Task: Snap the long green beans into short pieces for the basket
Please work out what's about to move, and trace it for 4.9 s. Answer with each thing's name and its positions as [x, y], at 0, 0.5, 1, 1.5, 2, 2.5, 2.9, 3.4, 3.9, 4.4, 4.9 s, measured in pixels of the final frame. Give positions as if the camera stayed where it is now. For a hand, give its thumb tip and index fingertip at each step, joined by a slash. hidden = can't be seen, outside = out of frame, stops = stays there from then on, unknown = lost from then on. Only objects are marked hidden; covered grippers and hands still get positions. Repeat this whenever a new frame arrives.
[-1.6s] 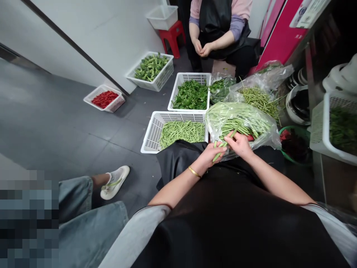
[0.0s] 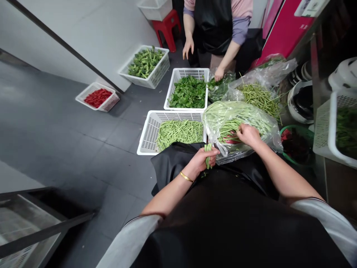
bunch of snapped green bean pieces: [208, 154] [208, 156] [209, 161] [207, 153] [218, 159] [205, 155] [210, 157] [213, 165] [212, 167] [213, 158] [217, 162]
long green bean: hidden [212, 146] [225, 153] [218, 156] hidden hidden hidden hidden hidden hidden hidden
long green bean: hidden hidden hidden hidden hidden hidden [230, 136] [221, 162] [228, 152] [219, 159] [222, 168]
left hand: [220, 152]/[220, 153] [221, 152]/[218, 152] [220, 163]/[221, 163] [219, 155]/[215, 154] [223, 162]/[217, 165] [209, 149]/[209, 149] [220, 153]/[222, 153] [226, 168]/[220, 167] [221, 170]/[222, 170] [223, 159]/[217, 158] [227, 163]/[222, 164]
right hand: [235, 132]/[237, 132] [224, 165]/[226, 168] [224, 164]/[221, 159] [215, 166]/[220, 167] [223, 157]/[228, 160] [236, 143]/[235, 143] [236, 135]/[238, 134] [219, 190]/[225, 192] [221, 163]/[220, 160] [217, 167]/[222, 167] [226, 156]/[229, 166]

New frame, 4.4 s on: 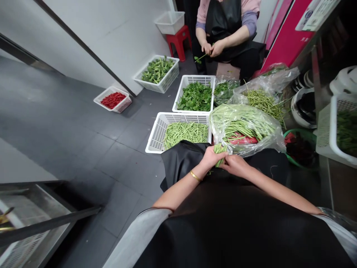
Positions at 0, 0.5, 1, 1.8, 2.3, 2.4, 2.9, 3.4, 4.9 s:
bunch of snapped green bean pieces: [220, 153] [223, 156] [215, 152] [220, 156] [214, 152] [215, 151] [213, 153] [211, 160] [210, 154]
long green bean: [225, 155] [228, 162] hidden hidden hidden hidden hidden hidden hidden
long green bean: hidden hidden hidden [232, 143] [220, 139] [219, 139] [215, 138] [224, 145] hidden
left hand: [229, 153]/[223, 153] [232, 157]/[228, 159] [219, 148]/[221, 144] [232, 156]/[230, 156] [224, 148]/[223, 149] [224, 146]/[223, 149] [220, 145]/[221, 145] [219, 153]/[220, 157] [216, 151]/[217, 146]
right hand: [222, 163]/[227, 163] [232, 150]/[234, 160] [228, 139]/[231, 139] [230, 169]/[233, 173] [229, 161]/[228, 163] [227, 160]/[229, 166] [226, 165]/[225, 157] [234, 169]/[232, 163] [236, 155]/[235, 154]

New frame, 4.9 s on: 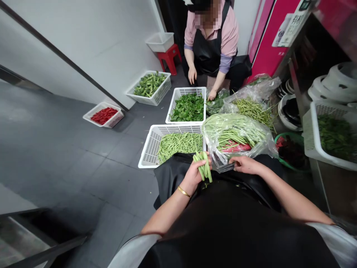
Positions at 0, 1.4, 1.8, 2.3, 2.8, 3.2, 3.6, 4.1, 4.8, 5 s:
bunch of snapped green bean pieces: [203, 165] [199, 161] [205, 161] [205, 157] [209, 168] [210, 162] [214, 165] [183, 150] hidden hidden
long green bean: hidden [197, 148] [206, 149] [210, 145] [222, 157] [217, 165] [217, 177] hidden hidden hidden
left hand: [209, 162]/[210, 157] [202, 149]/[203, 149] [209, 150]/[210, 150] [218, 151]/[214, 150] [221, 165]/[220, 163] [218, 160]/[213, 155] [224, 171]/[219, 165] [186, 139]/[185, 140] [226, 154]/[227, 158] [232, 153]/[232, 156]
right hand: [230, 163]/[229, 162] [214, 165]/[216, 171] [223, 161]/[224, 166] [221, 172]/[223, 169] [218, 157]/[218, 156] [215, 174]/[217, 174] [223, 160]/[227, 162] [233, 164]/[231, 164] [235, 152]/[239, 157] [234, 167]/[234, 170]

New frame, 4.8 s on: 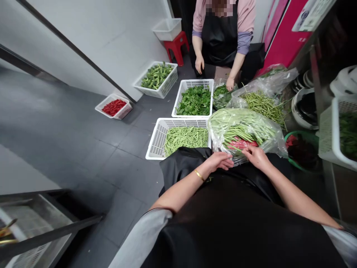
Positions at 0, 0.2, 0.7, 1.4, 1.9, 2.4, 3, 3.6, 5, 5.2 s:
bunch of snapped green bean pieces: hidden hidden hidden [218, 166] [225, 163] [209, 163] [220, 159] [216, 164] [206, 157] [211, 161]
long green bean: hidden hidden hidden hidden hidden hidden [236, 151] [228, 155] hidden hidden
left hand: [232, 153]/[233, 157] [239, 152]/[239, 155] [234, 170]/[235, 166] [226, 163]/[225, 163] [234, 170]/[226, 169] [219, 156]/[216, 159] [230, 152]/[231, 155] [230, 162]/[230, 162] [210, 148]/[209, 154] [220, 155]/[214, 159]
right hand: [243, 151]/[246, 156] [241, 166]/[240, 169] [235, 160]/[233, 159] [232, 165]/[237, 169] [234, 161]/[238, 165] [240, 168]/[239, 168] [241, 159]/[243, 165] [232, 173]/[230, 167] [236, 151]/[238, 151] [237, 140]/[239, 142]

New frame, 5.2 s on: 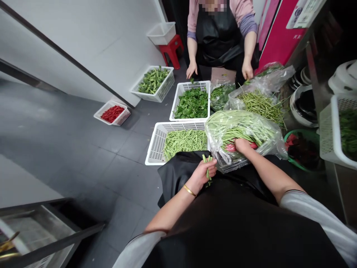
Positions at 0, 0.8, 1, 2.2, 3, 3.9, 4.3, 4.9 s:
bunch of snapped green bean pieces: [208, 167] [209, 172] [210, 176] [215, 166] [221, 173] [217, 169] [212, 176] [217, 168]
long green bean: hidden [217, 166] [224, 165] [224, 168] hidden hidden hidden hidden
long green bean: hidden hidden hidden hidden hidden [224, 159] [226, 167] hidden
left hand: [217, 160]/[212, 164] [217, 165]/[221, 165] [222, 174]/[225, 175] [225, 165]/[222, 166] [229, 177]/[227, 176] [230, 170]/[230, 168] [223, 176]/[223, 179] [227, 170]/[222, 169]
right hand: [235, 142]/[237, 143] [236, 176]/[235, 176] [226, 173]/[224, 170] [228, 165]/[230, 170] [242, 151]/[240, 145] [228, 186]/[232, 186] [230, 177]/[221, 168] [219, 177]/[223, 181]

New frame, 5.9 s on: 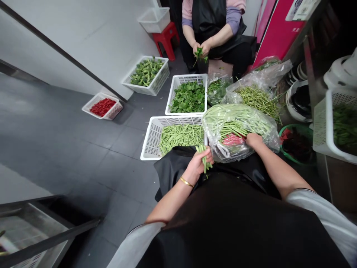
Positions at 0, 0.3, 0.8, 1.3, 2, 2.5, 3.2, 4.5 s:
bunch of snapped green bean pieces: [204, 158] [212, 160] [210, 166] [207, 168] [213, 162] [220, 166] [205, 157] [208, 165]
long green bean: hidden [232, 145] [213, 154] [222, 158] [220, 163] hidden hidden hidden
left hand: [210, 150]/[208, 151] [224, 155]/[221, 157] [219, 158]/[218, 160] [215, 166]/[219, 167] [224, 164]/[217, 163] [228, 171]/[221, 169] [210, 151]/[212, 148] [220, 164]/[216, 163]
right hand: [247, 140]/[249, 139] [236, 159]/[240, 162] [226, 175]/[228, 180] [227, 176]/[224, 170] [218, 171]/[222, 172] [227, 160]/[233, 167] [240, 151]/[241, 149] [224, 174]/[223, 171]

